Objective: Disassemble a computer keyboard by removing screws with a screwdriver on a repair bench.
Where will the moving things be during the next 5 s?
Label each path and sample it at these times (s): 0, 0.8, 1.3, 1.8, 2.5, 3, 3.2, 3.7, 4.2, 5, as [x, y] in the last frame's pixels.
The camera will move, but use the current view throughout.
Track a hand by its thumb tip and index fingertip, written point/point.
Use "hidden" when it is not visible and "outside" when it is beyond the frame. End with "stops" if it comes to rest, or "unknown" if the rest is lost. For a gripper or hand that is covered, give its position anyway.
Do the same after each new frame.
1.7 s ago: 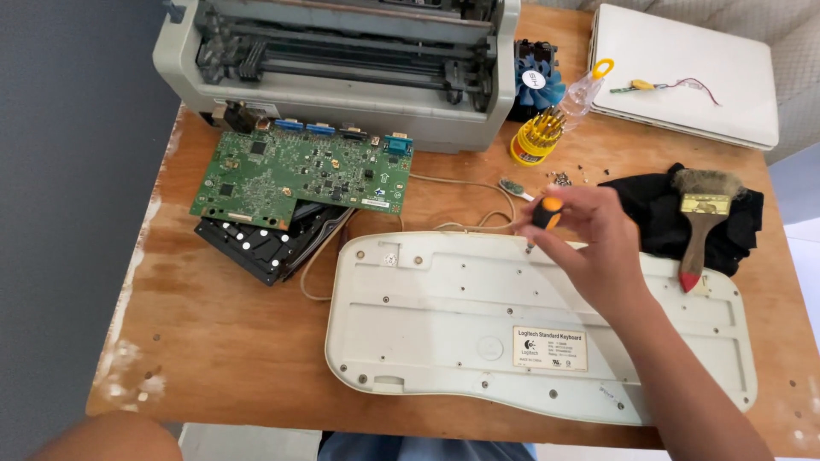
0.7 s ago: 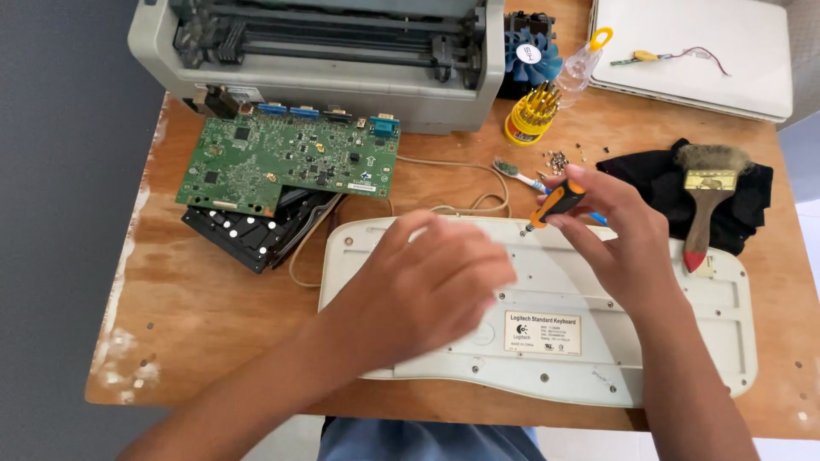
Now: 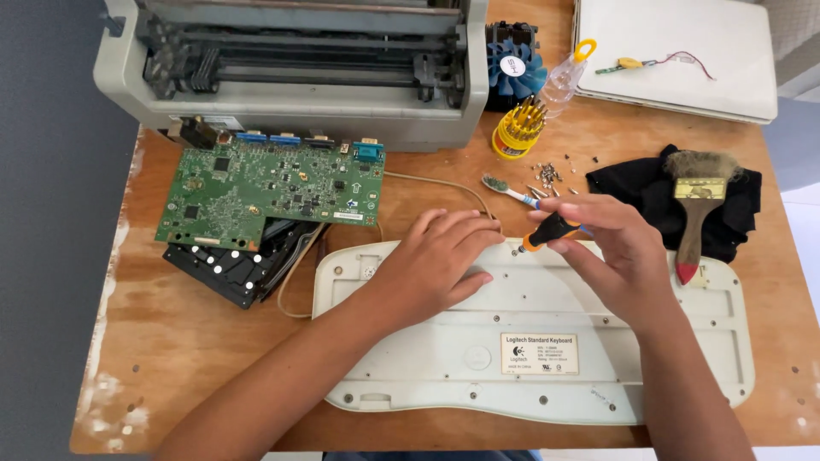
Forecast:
left hand: [487, 278]/[500, 241] [485, 279]/[499, 242] [540, 262]/[536, 246] [544, 260]/[536, 242] [558, 255]/[531, 238] [547, 259]/[538, 245] [542, 263]/[519, 243] [556, 260]/[534, 240] [543, 252]/[567, 214] [534, 259]/[550, 223]
right hand: [556, 247]/[566, 216] [559, 243]/[556, 217] [531, 256]/[554, 232] [541, 254]/[553, 230] [542, 243]/[557, 215] [553, 246]/[541, 219] [548, 254]/[527, 220] [541, 250]/[567, 217] [550, 242]/[581, 217] [547, 241]/[575, 217]

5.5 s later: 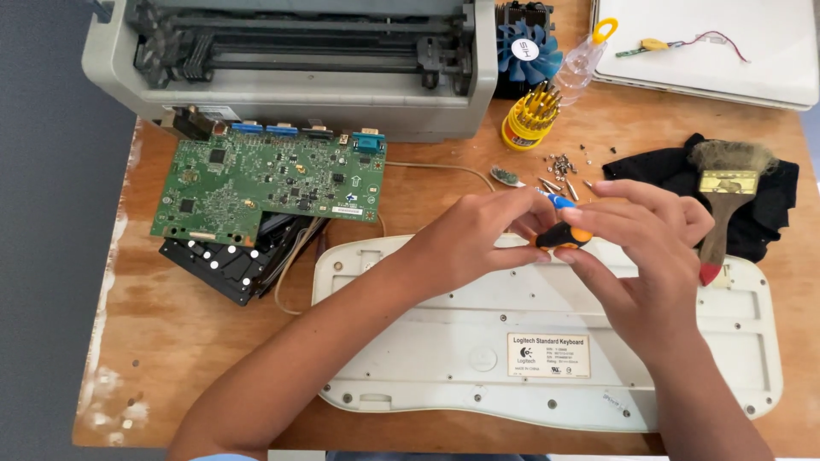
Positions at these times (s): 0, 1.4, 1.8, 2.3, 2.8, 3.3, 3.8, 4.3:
left hand: [552, 260]/[548, 228] [572, 266]/[539, 224] [558, 261]/[574, 212] [550, 264]/[561, 248] [556, 263]/[550, 238] [563, 257]/[540, 228] [577, 260]/[543, 224] [516, 254]/[522, 235]
right hand: [558, 245]/[570, 220] [565, 252]/[555, 218] [579, 249]/[569, 204] [556, 260]/[579, 232] [567, 250]/[575, 226] [551, 243]/[566, 213] [568, 247]/[576, 211] [543, 241]/[593, 206]

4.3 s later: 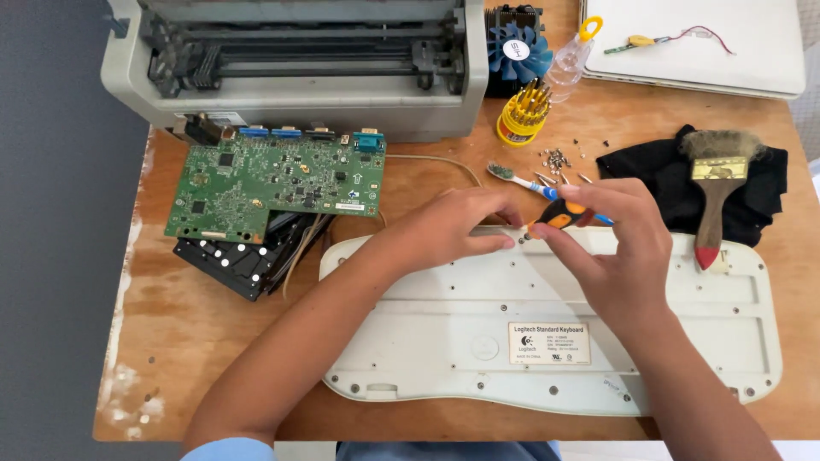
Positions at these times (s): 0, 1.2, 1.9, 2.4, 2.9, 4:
orange and black screwdriver: [560, 214] [557, 217] [612, 193] [575, 209] [576, 214] [561, 222]
small metal screwdriver bit: [524, 239] [520, 235] [533, 218] [531, 228] [524, 237] [524, 238]
right hand: [536, 228]/[580, 191] [563, 237]/[573, 204] [566, 222]/[634, 170] [555, 234]/[601, 181] [552, 240]/[596, 183] [552, 234]/[571, 195]

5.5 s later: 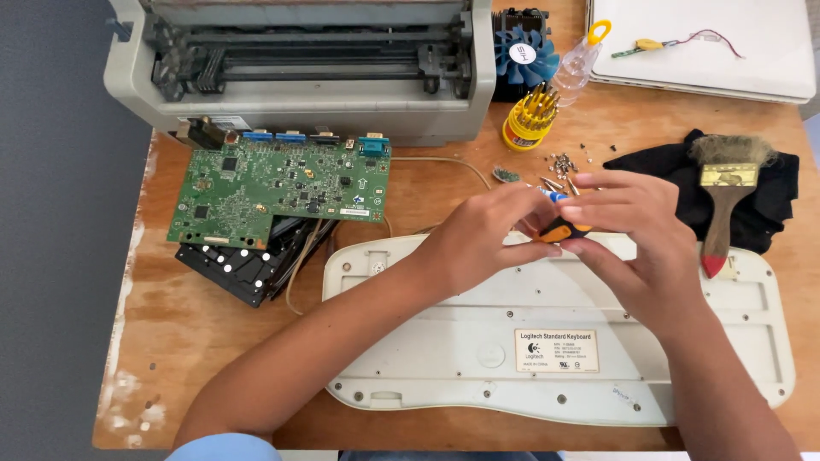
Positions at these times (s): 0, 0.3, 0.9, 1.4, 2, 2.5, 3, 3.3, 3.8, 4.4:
orange and black screwdriver: [562, 229] [565, 228] [574, 227] [638, 203] outside outside [768, 173] [727, 179] [669, 184] [588, 205]
small metal screwdriver bit: hidden hidden hidden [556, 213] hidden hidden hidden hidden hidden [582, 169]
small metal screwdriver bit: [596, 186] [596, 186] [596, 186] [596, 186] [596, 186] [601, 183] [607, 180] [612, 178] [566, 209] [534, 244]
left hand: [561, 253]/[553, 223] [554, 252]/[567, 217] [582, 254]/[557, 217] [548, 258]/[553, 216] [581, 140]/[593, 157] [602, 172]/[605, 174] [635, 174]/[627, 175] [615, 183]/[614, 181] [566, 237]/[576, 170] [504, 260]/[520, 248]
right hand: [565, 240]/[575, 218] [578, 238]/[568, 215] [572, 237]/[568, 204] [604, 218]/[671, 170] outside [800, 158]/outside [736, 160]/outside [694, 171]/[782, 155] [632, 190]/[718, 146] [559, 230]/[612, 177]

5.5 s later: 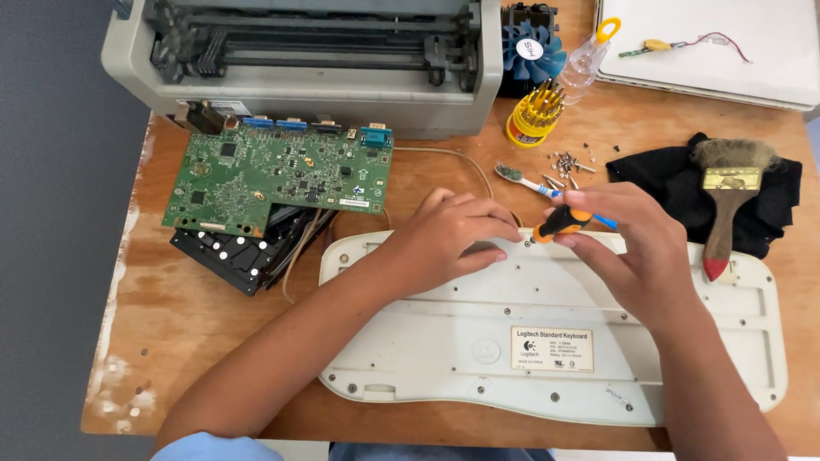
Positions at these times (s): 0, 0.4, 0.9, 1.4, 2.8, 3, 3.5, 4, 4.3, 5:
orange and black screwdriver: [561, 222] [562, 221] [569, 232] [568, 224] [571, 225] [568, 225] [575, 216] [575, 222] [570, 225] [583, 217]
left hand: [501, 258]/[518, 245] [542, 247]/[570, 174] [551, 251]/[556, 225] [559, 251]/[547, 223] [565, 252]/[559, 218] [565, 253]/[551, 218] [549, 241]/[574, 198] [556, 252]/[557, 218] [557, 253]/[537, 216] [552, 244]/[573, 215]
right hand: [560, 236]/[574, 199] [568, 237]/[565, 202] [556, 245]/[568, 214] [573, 235]/[565, 195] [567, 237]/[577, 211] [567, 236]/[568, 210] [579, 229]/[575, 192] [559, 232]/[587, 203] [561, 237]/[574, 209] [604, 222]/[582, 190]

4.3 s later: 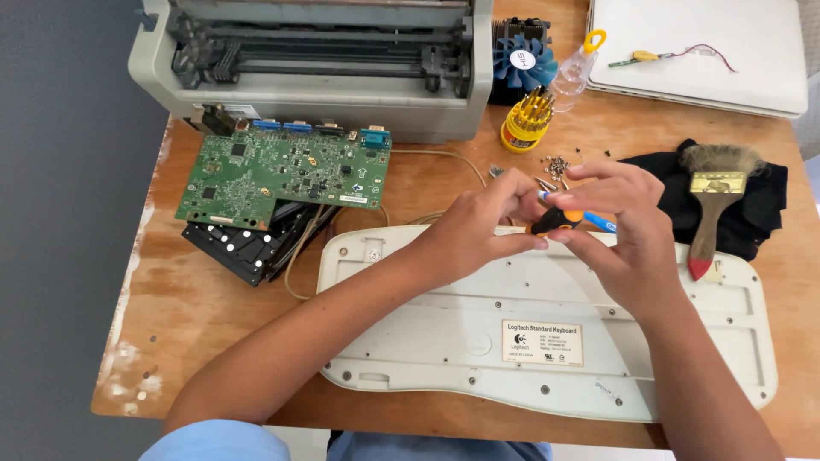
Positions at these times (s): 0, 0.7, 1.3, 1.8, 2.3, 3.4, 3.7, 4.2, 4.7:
orange and black screwdriver: [557, 219] [569, 211] [555, 224] [548, 236] [561, 214] [560, 213] [569, 203] [560, 221] [567, 208]
left hand: [545, 246]/[526, 210] [541, 237]/[560, 209] [545, 252]/[536, 225] [556, 255]/[538, 224] [538, 232]/[560, 208] [548, 247]/[536, 219] [466, 230]/[480, 232] [454, 258]/[468, 251] [457, 255]/[468, 250]
right hand: [549, 230]/[559, 203] [588, 215]/[568, 185] [551, 237]/[577, 209] [539, 249]/[555, 221] [569, 225]/[581, 196] [541, 229]/[577, 192] [539, 239]/[587, 176] [547, 238]/[581, 196] [566, 230]/[598, 189]

